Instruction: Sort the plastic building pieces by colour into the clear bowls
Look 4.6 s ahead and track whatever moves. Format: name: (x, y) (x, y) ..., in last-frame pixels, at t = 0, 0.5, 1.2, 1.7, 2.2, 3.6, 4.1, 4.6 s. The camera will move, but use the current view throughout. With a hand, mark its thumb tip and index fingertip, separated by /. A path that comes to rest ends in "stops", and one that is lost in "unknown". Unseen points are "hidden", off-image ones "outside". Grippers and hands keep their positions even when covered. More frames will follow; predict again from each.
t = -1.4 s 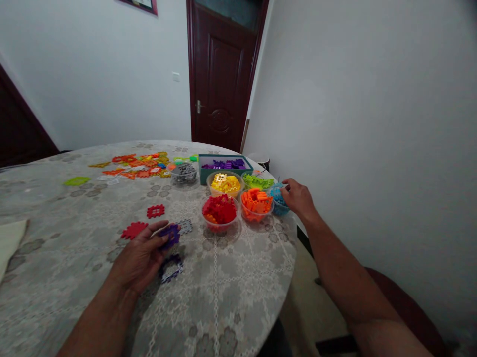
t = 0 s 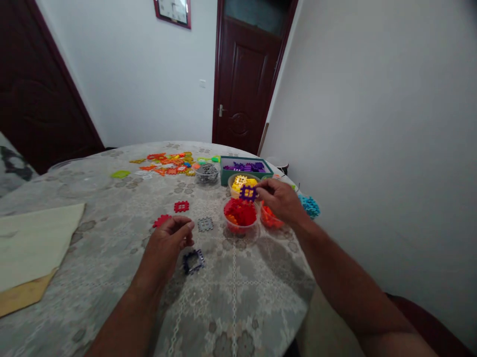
dark purple square frame piece: (194, 262) (194, 262) (199, 258) (240, 157) hidden hidden hidden hidden
solid red square piece: (162, 221) (162, 221) (177, 222) (174, 220) (170, 222) (169, 221) stops
left hand: (197, 222)/(191, 223) (154, 222)/(151, 216) (174, 229)/(172, 220) (173, 225)/(172, 212) (168, 229)/(168, 214) (167, 231)/(167, 212) (164, 227)/(158, 212) (165, 223)/(161, 211)
right hand: (259, 189)/(255, 189) (220, 200)/(215, 197) (201, 257)/(194, 257) (242, 157)/(242, 155) unknown

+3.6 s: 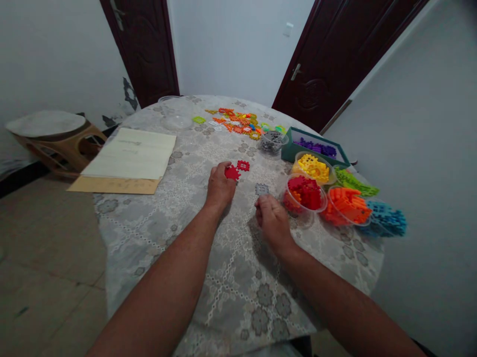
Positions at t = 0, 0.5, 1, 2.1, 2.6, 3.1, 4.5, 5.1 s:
solid red square piece: (232, 173) (229, 172) (231, 170) (232, 174) (220, 169) (211, 168) (244, 188) (248, 179)
grey square piece: (262, 189) (258, 189) (272, 192) (282, 126) hidden hidden hidden hidden
red window piece: (243, 166) (243, 166) (243, 166) (243, 166) (243, 166) (237, 168) (251, 182) (314, 187)
left hand: (229, 181)/(232, 164) (227, 176)/(224, 162) (230, 173)/(227, 161) (228, 175)/(226, 164) (218, 172)/(214, 162) (214, 169)/(210, 159) (251, 172)/(249, 185) (247, 184)/(246, 171)
right hand: (261, 196)/(256, 205) (259, 196)/(258, 181) (273, 196)/(269, 181) (289, 130)/(286, 126) (242, 128)/(243, 140) (240, 172)/(240, 167) (250, 180)/(248, 174) (324, 194)/(315, 188)

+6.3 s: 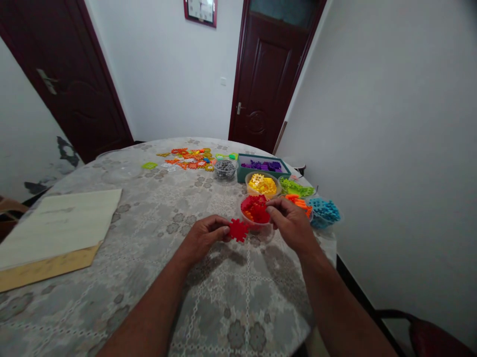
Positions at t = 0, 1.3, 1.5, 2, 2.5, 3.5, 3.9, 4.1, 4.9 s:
solid red square piece: (238, 230) (263, 203) hidden hidden hidden hidden hidden hidden hidden
clear plastic bowl: (256, 213) (256, 213) (256, 213) (257, 215) (246, 219) (190, 218) (219, 186) (228, 185) (227, 208)
bunch of mostly red pieces: (255, 210) (255, 210) (255, 210) (257, 212) (246, 217) (190, 222) (194, 228) (199, 232) (199, 233)
left hand: (231, 230)/(231, 229) (224, 225)/(224, 227) (219, 224)/(220, 225) (205, 217)/(207, 219) (160, 205)/(163, 208) (159, 209)/(168, 214) (172, 211)/(172, 206) (189, 217)/(189, 209) (201, 228)/(203, 214)
right hand: (264, 212)/(262, 212) (272, 198)/(266, 195) (278, 212)/(270, 204) (264, 233)/(262, 229) (253, 234)/(253, 233) (207, 216)/(207, 217) (228, 198)/(230, 200) (246, 193)/(245, 196) (247, 219)/(244, 222)

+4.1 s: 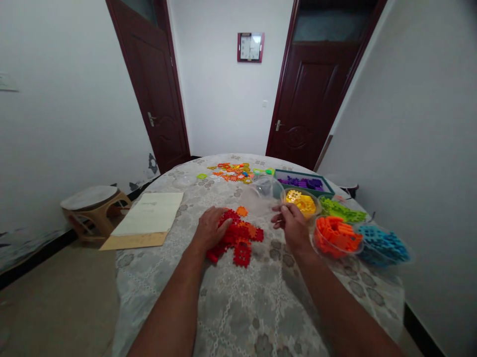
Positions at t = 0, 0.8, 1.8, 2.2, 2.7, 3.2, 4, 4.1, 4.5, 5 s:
clear plastic bowl: (265, 196) (262, 218) (246, 262) (240, 271) (259, 226) (288, 223) (292, 235) (291, 236) (294, 242) (295, 241)
bunch of mostly red pieces: (236, 236) (237, 237) (233, 230) (234, 227) (233, 227) (231, 226) (226, 223) (226, 224) (226, 227) (233, 220)
left hand: (229, 221)/(229, 213) (237, 233)/(240, 221) (231, 233)/(231, 218) (235, 227)/(234, 214) unknown
right hand: (281, 206)/(280, 209) (281, 231)/(277, 234) (274, 280)/(267, 272) (268, 284)/(261, 276) (275, 244)/(274, 240) (291, 227)/(292, 228) (290, 243)/(293, 246) (291, 244)/(295, 248) (291, 253)/(296, 257) (290, 249)/(295, 249)

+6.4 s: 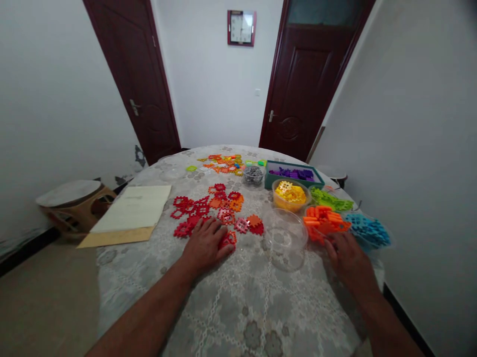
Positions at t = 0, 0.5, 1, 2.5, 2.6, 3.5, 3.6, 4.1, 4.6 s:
clear plastic bowl: (325, 226) hidden hidden (216, 196) (218, 192) (331, 232) stops
bunch of mostly red pieces: (216, 214) (211, 217) (208, 220) (218, 234) (218, 234) (216, 223) (216, 222) (217, 222) (215, 226)
bunch of orange pieces: (325, 223) hidden hidden (209, 217) (209, 217) (219, 211) (220, 210) (222, 211) (222, 215)
left hand: (231, 246)/(230, 232) (220, 229)/(219, 226) (205, 220)/(205, 216) (192, 211)/(195, 207) (194, 212)/(196, 207) unknown

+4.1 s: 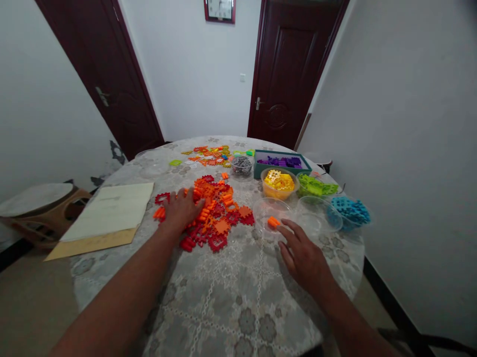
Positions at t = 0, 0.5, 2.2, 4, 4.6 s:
clear plastic bowl: (278, 225) (273, 224) (278, 190) (272, 221) (272, 221)
left hand: (204, 200)/(192, 190) (211, 216)/(207, 202) (196, 232)/(197, 220) (225, 246)/(220, 222) (235, 230)/(229, 216)
right hand: (284, 243)/(276, 226) (276, 239)/(273, 239) (273, 210)/(273, 212) (366, 228)/(363, 218) (360, 230)/(362, 224)

